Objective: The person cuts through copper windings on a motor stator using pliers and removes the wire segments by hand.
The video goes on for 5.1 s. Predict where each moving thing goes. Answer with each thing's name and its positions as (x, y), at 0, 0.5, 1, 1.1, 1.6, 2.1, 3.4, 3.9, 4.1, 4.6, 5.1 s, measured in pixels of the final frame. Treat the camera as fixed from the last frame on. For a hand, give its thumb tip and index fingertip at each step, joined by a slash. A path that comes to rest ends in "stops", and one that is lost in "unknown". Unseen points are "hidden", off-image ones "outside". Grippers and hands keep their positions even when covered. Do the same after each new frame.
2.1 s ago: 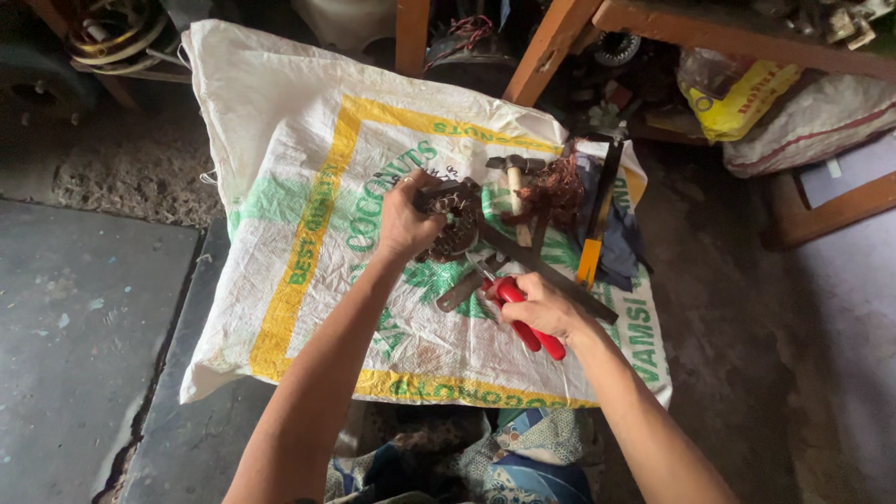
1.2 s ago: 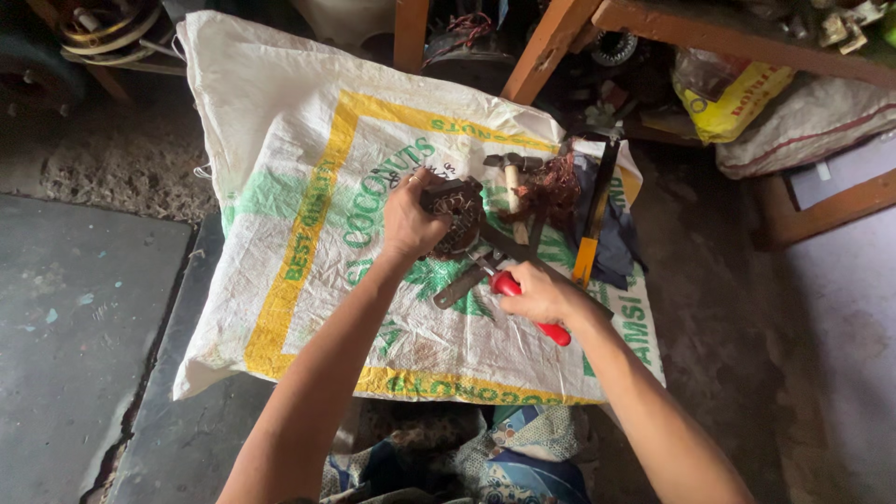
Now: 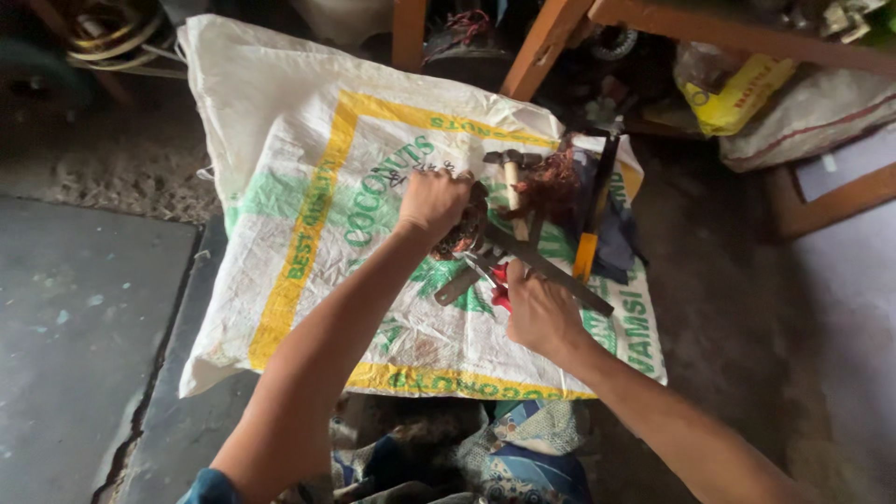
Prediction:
red-handled cutting pliers: (504, 287) (516, 287) (533, 307) (539, 306) (536, 295) (540, 296) (545, 286) (546, 283) (543, 284) (549, 282) (540, 258)
left hand: (461, 196)/(463, 189) (462, 192)/(461, 194) (462, 231)/(454, 207) (468, 224)/(475, 192) (467, 219)/(463, 196) (464, 223)/(460, 201) (464, 223)/(466, 198) (466, 220)/(460, 198) (467, 222)/(461, 197) (462, 226)/(459, 197) (467, 231)/(466, 204)
right hand: (525, 305)/(528, 272) (538, 299)/(540, 284) (527, 322)/(534, 316) (529, 326)/(530, 315) (530, 313)/(531, 300) (535, 316)/(527, 305) (535, 296)/(520, 288) (536, 293)/(520, 287) (536, 294)/(527, 284) (536, 292)/(526, 288) (519, 264)/(532, 268)

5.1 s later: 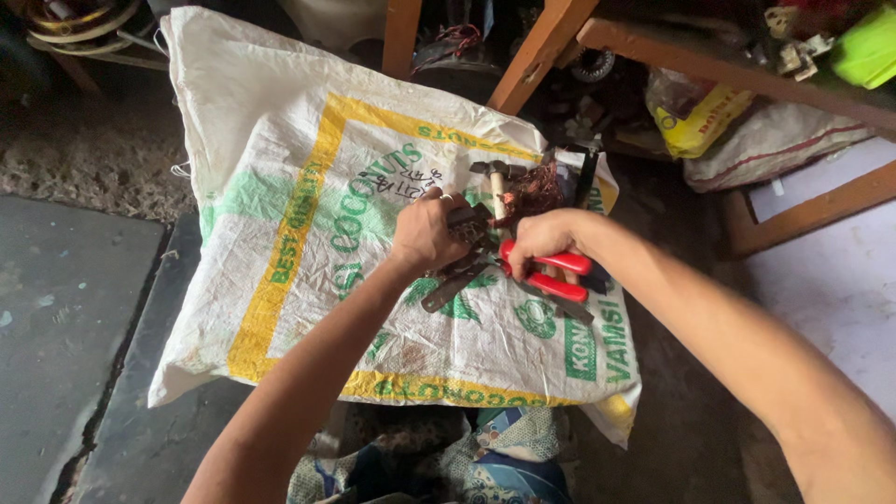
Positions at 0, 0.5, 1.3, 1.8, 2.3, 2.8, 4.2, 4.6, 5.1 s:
red-handled cutting pliers: (535, 269) (532, 269) (524, 290) (533, 284) (512, 305) (508, 311) (509, 309) (516, 297) (520, 281)
left hand: (463, 240)/(462, 213) (465, 233)/(464, 208) (451, 216)/(448, 207) (445, 216)/(452, 203) (446, 228)/(456, 203) (432, 227)/(456, 197) (445, 224)/(457, 204) stops
right hand: (515, 274)/(526, 278) (511, 275)/(521, 279) (513, 300)/(509, 289) (519, 289)/(520, 283) (511, 331)/(531, 317) (507, 335)/(514, 324) (509, 319)/(490, 312) (507, 315)/(509, 310) (516, 302)/(517, 298)

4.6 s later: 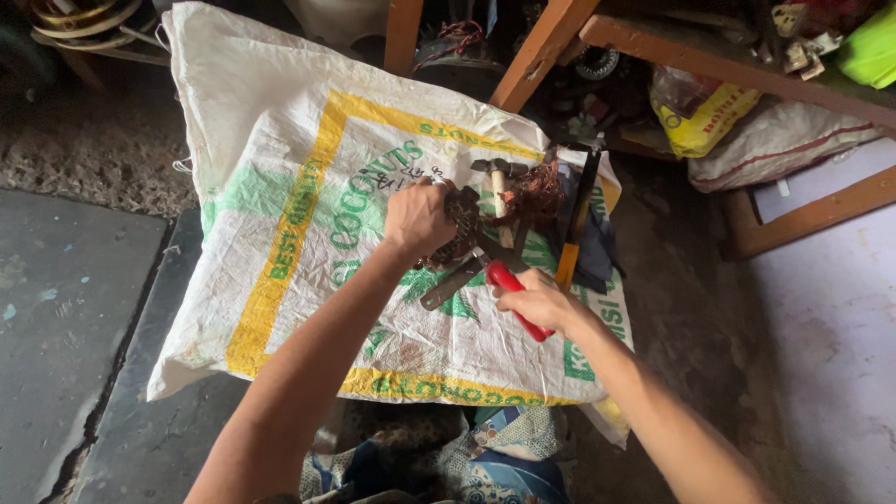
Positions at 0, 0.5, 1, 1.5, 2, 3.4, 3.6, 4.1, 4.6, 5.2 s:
motor stator with copper windings: (452, 228) (452, 227) (434, 224) (427, 221) (427, 216) (458, 235) (464, 236) (455, 234) (453, 232) (442, 229)
red-handled cutting pliers: (511, 291) (515, 274) (507, 274) (495, 275) (487, 274) (529, 289) (522, 273) (519, 270) (523, 276) (505, 277)
left hand: (442, 218)/(450, 194) (440, 219)/(441, 209) (424, 204)/(436, 182) (426, 209)/(443, 181) (408, 210)/(441, 189) (444, 222)/(461, 203) (456, 233)/(466, 208) (451, 225)/(454, 210) (453, 217)/(450, 208) (442, 213)/(449, 205)
right hand: (502, 309)/(504, 304) (512, 296)/(512, 291) (513, 298)/(502, 290) (509, 296)/(500, 279) (496, 297)/(495, 276) (522, 302)/(516, 299) (516, 284)/(525, 282) (510, 278)/(517, 277) (515, 285)/(520, 289) (491, 298)/(509, 290)

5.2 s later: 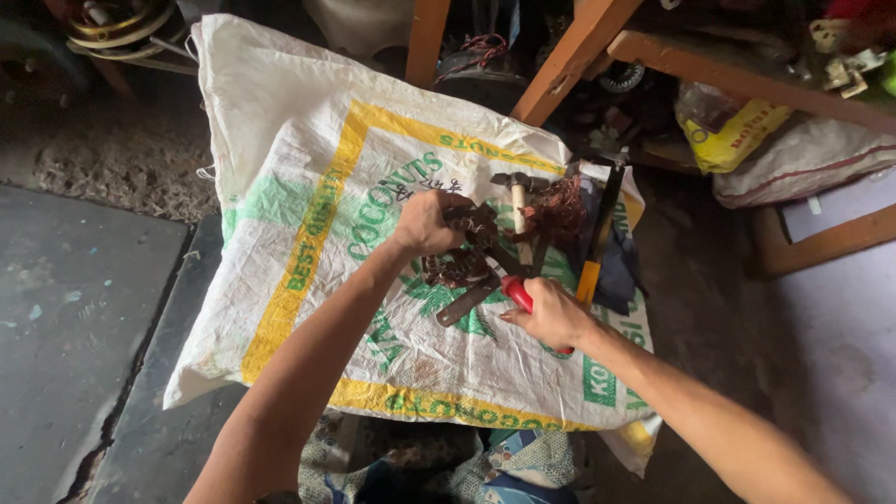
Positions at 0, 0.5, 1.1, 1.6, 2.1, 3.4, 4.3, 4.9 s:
motor stator with copper windings: (459, 245) (457, 236) (446, 233) (467, 245) (465, 249) (457, 239) (466, 248) (463, 249)
red-handled cutting pliers: (522, 295) (516, 285) (499, 279) (543, 313) (539, 311) (538, 278) (546, 312) (538, 301)
left hand: (459, 229)/(467, 220) (450, 225)/(470, 201) (437, 223)/(463, 204) (468, 232)/(471, 225) (466, 231)/(476, 214) (455, 220)/(477, 205) (460, 230)/(475, 215) (462, 231)/(480, 219)
right hand: (507, 317)/(526, 308) (511, 304)/(522, 303) (501, 298)/(507, 284) (551, 350)/(526, 321) (545, 333)/(512, 315) (548, 291)/(549, 287) (553, 335)/(526, 322) (529, 309)/(522, 305)

